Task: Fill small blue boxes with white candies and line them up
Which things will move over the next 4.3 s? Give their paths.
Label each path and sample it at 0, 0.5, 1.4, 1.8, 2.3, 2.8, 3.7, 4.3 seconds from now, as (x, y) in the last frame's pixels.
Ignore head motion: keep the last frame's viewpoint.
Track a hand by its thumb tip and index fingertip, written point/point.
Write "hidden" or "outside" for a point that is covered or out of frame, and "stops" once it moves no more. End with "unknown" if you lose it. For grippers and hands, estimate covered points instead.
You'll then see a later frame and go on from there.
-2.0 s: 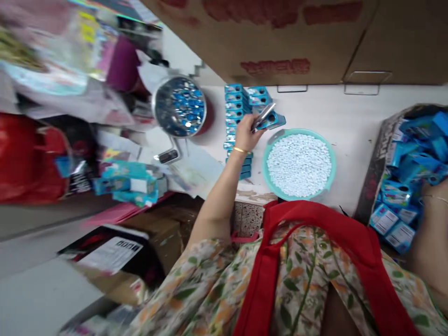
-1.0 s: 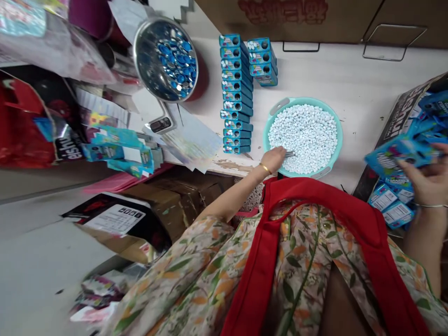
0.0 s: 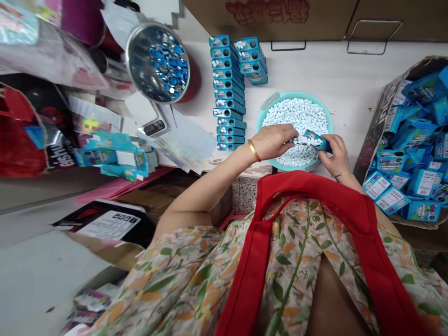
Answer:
metal scoop: (302, 141) (304, 135) (297, 138) (297, 137) (296, 137) (294, 138) (295, 135) (300, 136)
small blue box: (317, 141) (316, 139) (318, 137) (313, 139) (328, 132) (318, 135) (330, 132) (314, 135)
left hand: (292, 145)/(295, 140) (290, 136)/(291, 135) (287, 143)/(290, 138) (298, 139)/(298, 142) (291, 141)/(295, 138) (286, 142)/(287, 136) (290, 142)/(294, 139) (287, 141)/(291, 137)
right hand: (317, 149)/(317, 137) (316, 148)/(316, 137) (320, 147)/(320, 135) (310, 147)/(310, 135) (325, 141)/(332, 129) (318, 144)/(319, 131) (324, 140)/(331, 128) (312, 143)/(314, 132)

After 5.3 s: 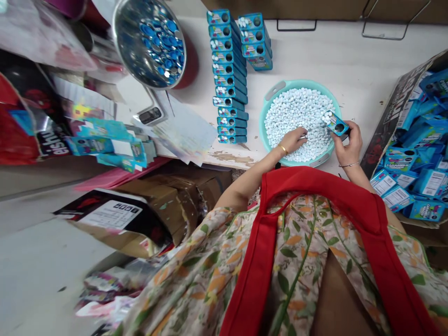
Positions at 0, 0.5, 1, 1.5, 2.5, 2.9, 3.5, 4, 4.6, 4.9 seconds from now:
metal scoop: (304, 136) (306, 131) (310, 124) (252, 54) (286, 148) (303, 138) (309, 133) (309, 128) (298, 131) (302, 133)
small blue box: (336, 125) (320, 130) (312, 135) (267, 61) (254, 65) stops
small blue box: hidden hidden hidden hidden (399, 143) (362, 142) (322, 134) (323, 135) (340, 128) (330, 131)
left hand: (304, 139)/(307, 136) (293, 136)/(297, 132) (303, 140)/(306, 114) (255, 75)/(246, 63) (279, 153)/(280, 151) (305, 141)/(306, 136) (295, 137)/(301, 129) (295, 130)/(298, 130) (300, 136)/(301, 131) (292, 138)/(293, 131)
right hand: (331, 135)/(339, 122) (318, 138)/(319, 125) (310, 142)/(313, 131) (410, 120)/(419, 113) (398, 148)/(419, 139) (361, 146)/(372, 134) (321, 143)/(322, 131) (321, 142)/(322, 131) (336, 138)/(344, 125) (329, 141)/(333, 128)

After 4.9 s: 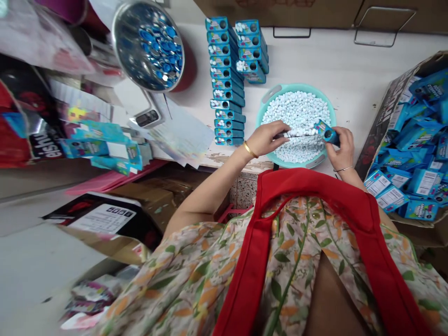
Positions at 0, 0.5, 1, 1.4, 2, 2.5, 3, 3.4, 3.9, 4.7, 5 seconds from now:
small blue box: (326, 133) (313, 134) (334, 129) (327, 130) (313, 133) (333, 128) (318, 132) (316, 133) (337, 126) (313, 132) (309, 139)
left hand: (289, 140)/(290, 133) (298, 134)/(298, 137) (294, 140)/(299, 136) (286, 141)/(289, 134) (295, 133)/(298, 135) (298, 145)/(302, 142) (289, 138)/(293, 135) (296, 130)/(299, 133) (297, 140)/(299, 137) (299, 135)/(299, 137) (295, 145)/(298, 120)
right hand: (325, 142)/(329, 130) (314, 143)/(314, 131) (329, 137)/(338, 127) (326, 140)/(330, 128) (314, 142)/(314, 130) (330, 138)/(337, 125) (319, 142)/(321, 130) (315, 142)/(316, 130) (333, 136)/(340, 124) (314, 142)/(315, 129) (305, 146)/(307, 136)

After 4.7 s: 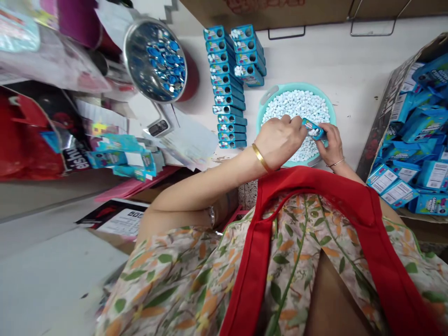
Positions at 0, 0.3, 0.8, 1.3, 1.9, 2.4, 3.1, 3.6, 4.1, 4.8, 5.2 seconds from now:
metal scoop: (300, 128) (299, 126) (257, 95) (248, 86) (284, 150) (304, 138) (300, 135) (305, 129) (304, 130) (304, 131) (289, 121)
small blue box: (313, 129) (315, 136) (278, 96) (250, 93) (253, 86) stops
small blue box: hidden hidden hidden (406, 123) (352, 134) (333, 173) (318, 133) (315, 134) (331, 126) (313, 129) (317, 129)
left hand: (298, 133)/(298, 135) (294, 143)/(297, 118) (265, 111)/(255, 101) (251, 100)/(246, 93) (276, 153)/(278, 151) (305, 140)/(305, 135) (287, 139)/(290, 134) (288, 132)/(293, 127) (286, 128)/(292, 126) (289, 134)/(293, 131) (275, 128)/(280, 125)
right hand: (315, 139)/(315, 126) (306, 144)/(307, 134) (403, 119)/outside (422, 114)/(432, 103) (375, 137)/(351, 133) (343, 182)/(327, 168) (320, 144)/(319, 129) (317, 144)/(316, 131) (331, 138)/(335, 124) (318, 140)/(315, 126) (321, 140)/(321, 126)

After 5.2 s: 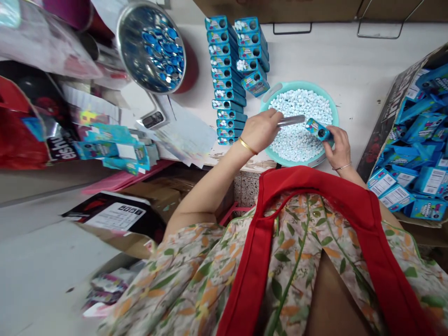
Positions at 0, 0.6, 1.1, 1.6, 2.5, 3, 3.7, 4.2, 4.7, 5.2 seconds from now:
metal scoop: (291, 120) (302, 137) (292, 133) (281, 130) (307, 134) (289, 123) (302, 139) (306, 135) (281, 103) (263, 88)
small blue box: (318, 131) (338, 125) (317, 132) (324, 130) (314, 132) (321, 130) (329, 130) (311, 134) (281, 111) (263, 96)
teal basin of white candies: (300, 124) (300, 124) (300, 124) (300, 124) (300, 124) (300, 124) (300, 124) (300, 124) (300, 124) (306, 131)
left hand: (276, 127)/(281, 124) (292, 140)/(296, 134) (299, 135)/(302, 135) (273, 134)/(278, 133) (292, 137)/(296, 135) (276, 129)/(281, 127) (290, 144)/(293, 138) (296, 138)/(298, 136) (273, 117)/(272, 105) (254, 100)/(254, 92)
right hand: (322, 141)/(323, 128) (337, 138)/(342, 124) (320, 143)/(320, 129) (326, 141)/(328, 127) (319, 143)/(317, 129) (325, 141)/(326, 127) (329, 140)/(331, 126) (316, 144)/(314, 130) (314, 115)/(327, 99) (342, 118)/(345, 126)

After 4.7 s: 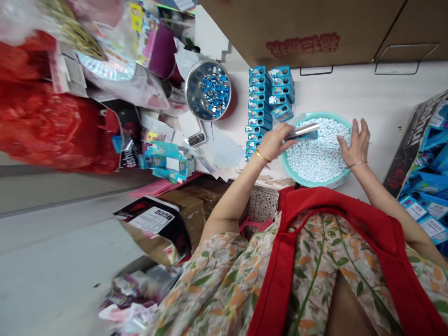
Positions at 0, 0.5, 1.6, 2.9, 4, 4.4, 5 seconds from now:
metal scoop: (304, 130) (287, 117) (321, 160) (339, 162) (347, 164) (331, 152) (342, 158)
small blue box: (303, 136) (287, 123) (283, 120) stops
small blue box: hidden hidden (441, 171) (387, 173) (350, 161) (374, 162) (355, 160)
teal basin of white candies: (318, 150) (326, 154) (338, 151) stops
left hand: (296, 141)/(296, 132) (279, 126)/(279, 119) (313, 165)/(315, 160) (330, 165)/(332, 159) (333, 159)/(332, 162) (325, 157)/(329, 154) (330, 160)/(332, 156)
right hand: (334, 140)/(346, 125) (360, 142)/(365, 150) outside/(424, 159) (379, 175)/(389, 165) (350, 170)/(350, 158) (367, 167)/(376, 157) (355, 169)/(356, 156)

